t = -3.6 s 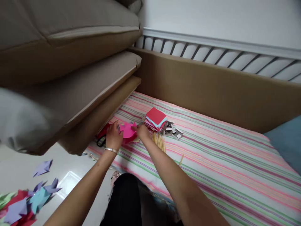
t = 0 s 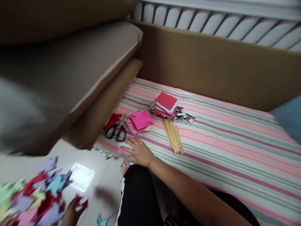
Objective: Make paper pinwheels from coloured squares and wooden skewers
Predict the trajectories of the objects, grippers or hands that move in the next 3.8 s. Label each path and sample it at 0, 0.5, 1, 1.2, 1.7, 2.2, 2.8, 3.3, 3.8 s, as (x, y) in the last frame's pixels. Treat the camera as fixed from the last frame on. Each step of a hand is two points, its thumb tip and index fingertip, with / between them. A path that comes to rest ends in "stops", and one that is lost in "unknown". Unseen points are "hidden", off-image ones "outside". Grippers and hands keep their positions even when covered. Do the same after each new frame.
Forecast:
red folded paper square: hidden (127, 184) (156, 174) (150, 152) (143, 117) (138, 120) stops
right hand: (128, 157)/(121, 147) (148, 160)/(133, 163) (165, 168)/(161, 161) (159, 144)/(160, 150) (146, 117)/(146, 119) (139, 125)/(140, 118) (147, 136)/(144, 126) (146, 139)/(143, 136) (153, 123)/(149, 119)

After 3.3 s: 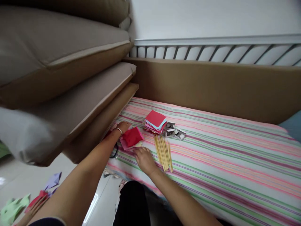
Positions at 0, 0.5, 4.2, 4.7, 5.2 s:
small stack of pink paper squares: (129, 143) (129, 143) (129, 143) (131, 136) (133, 128)
right hand: (135, 154)/(133, 151) (140, 139)/(138, 135) (146, 139)/(145, 137) unknown

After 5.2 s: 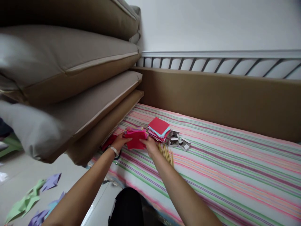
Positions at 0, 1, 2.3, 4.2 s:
red folded paper square: (136, 140) (139, 154) (135, 146) (140, 152)
small stack of pink paper squares: (136, 134) (139, 147) (134, 150) (141, 151)
left hand: (133, 137)/(131, 133) (135, 149)/(132, 137) (134, 141)/(130, 143) (136, 144)/(133, 138)

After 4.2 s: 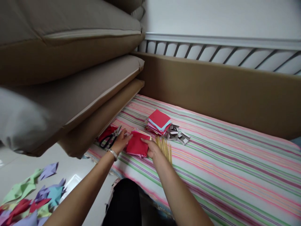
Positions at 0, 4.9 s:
right hand: (143, 133)/(141, 132) (139, 152)/(134, 149)

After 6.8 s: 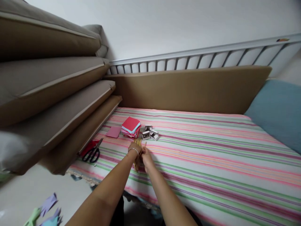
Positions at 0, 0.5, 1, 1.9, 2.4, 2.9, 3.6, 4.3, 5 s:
bunch of wooden skewers: hidden (137, 154) (127, 150) (114, 145) (117, 145) (117, 149) stops

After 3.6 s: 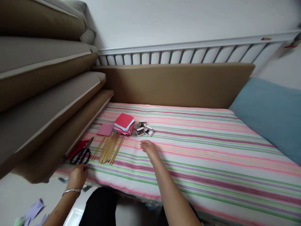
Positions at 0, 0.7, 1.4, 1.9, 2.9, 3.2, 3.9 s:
left hand: (85, 168)/(87, 169) (142, 133)/(145, 133) (133, 146)/(137, 144) (120, 148)/(116, 137) (112, 147)/(112, 140) (113, 147)/(111, 140) (122, 144)/(124, 142)
right hand: (142, 144)/(140, 142) (152, 138)/(150, 136) (152, 139)/(152, 137) (128, 131)/(128, 127) (131, 145)/(131, 143) (132, 144)/(132, 142) (148, 135)/(154, 126)

